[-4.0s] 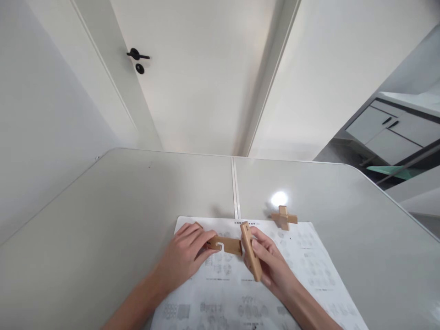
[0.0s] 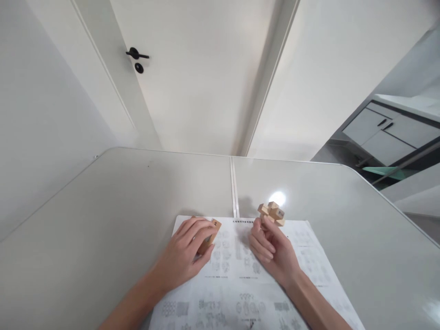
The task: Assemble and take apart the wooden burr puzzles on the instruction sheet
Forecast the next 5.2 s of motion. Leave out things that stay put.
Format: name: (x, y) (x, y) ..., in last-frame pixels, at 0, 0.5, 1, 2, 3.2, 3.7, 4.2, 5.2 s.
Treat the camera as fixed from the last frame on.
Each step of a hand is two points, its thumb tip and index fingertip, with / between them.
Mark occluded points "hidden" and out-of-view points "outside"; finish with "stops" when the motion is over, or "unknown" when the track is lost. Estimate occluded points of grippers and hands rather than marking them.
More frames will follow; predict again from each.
pale notched wooden bar with black mark: (274, 214) (233, 268) (229, 261) (226, 244) (234, 228) (229, 231) (228, 239) hidden
pale notched wooden bar: (271, 215) (238, 271) (234, 269) (214, 250) (218, 236) (216, 243) (215, 248) (216, 234)
pale notched wooden bar: (272, 212) (234, 272) (231, 273) (222, 253) (217, 251) hidden hidden (232, 241)
left hand: (210, 243)/(221, 233) (234, 313)/(232, 241) (227, 302)/(228, 247) (217, 272)/(216, 235) (214, 261)/(221, 230) (217, 253)/(217, 238) (215, 252)/(214, 255) (210, 242)/(204, 255)
right hand: (262, 218)/(257, 232) (224, 278)/(233, 292) (226, 284)/(231, 297) (229, 258)/(230, 257) (240, 236)/(233, 229) (236, 239)/(231, 235) (236, 248)/(231, 252) (231, 245)/(243, 255)

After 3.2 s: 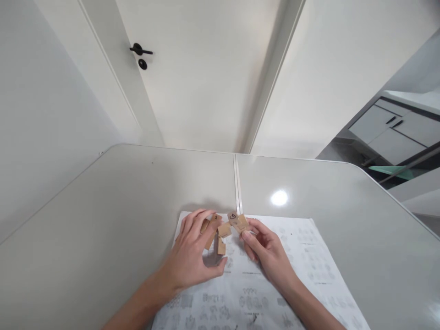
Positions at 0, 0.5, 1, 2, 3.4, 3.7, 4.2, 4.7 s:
pale notched wooden bar with black mark: (238, 223) (233, 226) (232, 233) hidden (230, 239) stops
pale notched wooden bar: (221, 231) (219, 238) (218, 242) (219, 229) (221, 232) (223, 236) stops
pale notched wooden bar: (220, 246) hidden hidden (235, 236) (234, 243) stops
left hand: (218, 255)/(224, 224) (221, 246)/(221, 232) (219, 245)/(218, 249) (214, 236)/(208, 248) (215, 239)/(225, 231) (199, 223)/(210, 215) (170, 205)/(176, 197) (161, 235)/(165, 225)
right hand: (244, 230)/(237, 224) (240, 234)/(235, 230) (240, 242)/(235, 246) (235, 240)/(247, 249) (244, 227)/(239, 229) (243, 229)/(238, 232) (246, 226)/(247, 241) (256, 260)/(260, 280)

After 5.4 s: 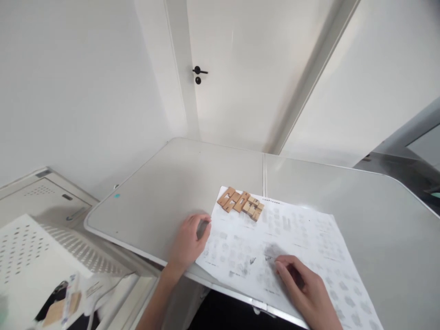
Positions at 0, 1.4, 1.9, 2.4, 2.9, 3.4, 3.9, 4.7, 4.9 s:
left hand: (207, 223)/(210, 221) (211, 226)/(215, 224) (211, 228)/(216, 226) (211, 229)/(216, 227) (212, 229)/(217, 227) (213, 228)/(217, 226) (213, 227)/(217, 225) (226, 220)/(230, 205) (233, 220)/(236, 201)
right hand: (277, 263)/(275, 268) (277, 266)/(277, 270) (279, 267)/(279, 271) (279, 267)/(280, 270) (280, 265)/(280, 269) (279, 265)/(280, 270) (280, 262)/(278, 269) (270, 235)/(271, 219) (254, 220)/(261, 198)

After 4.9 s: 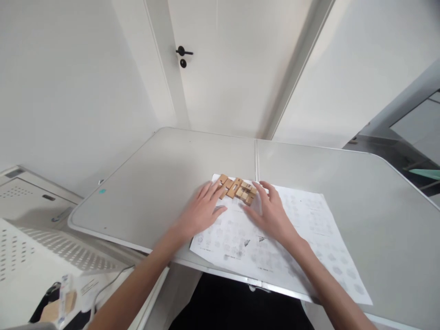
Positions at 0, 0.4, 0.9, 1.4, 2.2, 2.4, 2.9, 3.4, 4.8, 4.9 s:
flat brown notched wooden slat: (225, 188) (225, 188) (224, 189) (222, 191) (222, 191) (222, 191) (224, 189) (225, 200) (221, 219) (221, 219)
flat brown wooden slat with closed slot: (234, 188) (234, 188) (234, 188) (231, 191) (234, 202) (236, 202) (240, 200) (243, 201) (233, 219) (233, 219)
left hand: (225, 208)/(228, 189) (223, 205)/(227, 190) (218, 188)/(215, 187) (211, 184)/(209, 191) (211, 185)/(208, 190) (215, 184)/(210, 187) (224, 191)/(218, 188) (218, 197)/(219, 204) (214, 212)/(215, 221) (215, 214)/(215, 222)
right hand: (246, 206)/(252, 184) (235, 199)/(240, 179) (231, 197)/(235, 178) (230, 200)/(233, 181) (232, 218)/(238, 196) (234, 217)/(240, 197) (238, 214)/(246, 195) (240, 216)/(250, 195) (235, 239)/(233, 201) (233, 241)/(232, 201)

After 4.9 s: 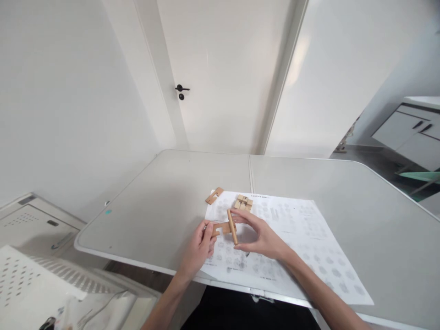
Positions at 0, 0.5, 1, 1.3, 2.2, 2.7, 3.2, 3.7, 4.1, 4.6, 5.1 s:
flat brown notched wooden slat: (221, 228) (225, 229) (230, 235) (231, 234) (228, 237) (225, 233) (215, 222) (209, 220) stops
flat brown wooden slat with closed slot: (232, 226) (230, 228) (229, 233) (233, 236) (232, 238) (227, 233) (215, 221) (209, 216) stops
pale notched wooden bar: (247, 206) (247, 206) (247, 206) (247, 206) (247, 206) (247, 206) (247, 206) (245, 208) (238, 215) (238, 219) (245, 221)
left hand: (215, 223)/(217, 232) (219, 224)/(220, 233) (222, 229)/(222, 239) (222, 229)/(222, 238) (228, 235)/(225, 247) (224, 232)/(223, 241) (210, 222)/(215, 230) (209, 222)/(211, 228) stops
right hand: (234, 248)/(230, 210) (232, 252)/(227, 213) (231, 255)/(225, 215) (231, 253)/(225, 218) (231, 260)/(223, 221) (230, 254)/(228, 212) (244, 216)/(248, 200) (243, 214)/(250, 201) (238, 227)/(240, 203) (235, 233)/(238, 209) (234, 227)/(239, 225)

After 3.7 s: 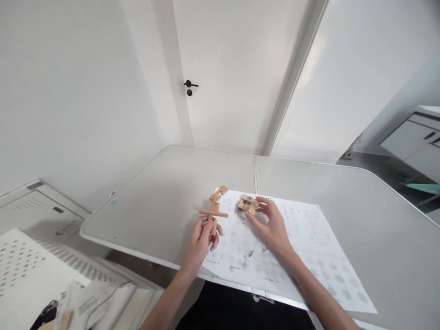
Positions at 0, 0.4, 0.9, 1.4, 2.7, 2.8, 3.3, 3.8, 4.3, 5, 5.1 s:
pale notched wooden bar: (250, 207) (244, 214) (244, 217) (251, 220) (240, 219) (241, 218) (244, 222) (254, 219) (250, 213) stops
left hand: (214, 218)/(216, 224) (213, 217)/(215, 225) (214, 217)/(216, 224) (213, 217)/(216, 224) (214, 218)/(217, 222) (213, 218)/(216, 223) (213, 218)/(217, 223) (216, 218)/(216, 228) (210, 215)/(211, 227) (206, 214)/(205, 233) (206, 214)/(207, 231)
right hand: (248, 213)/(256, 200) (243, 225)/(245, 202) (240, 231)/(243, 208) (239, 225)/(244, 223) (244, 223)/(241, 216) (244, 223)/(241, 215) (247, 216)/(243, 213) (254, 206)/(251, 211) (255, 209)/(256, 199) (223, 198)/(225, 195) (225, 198)/(227, 198)

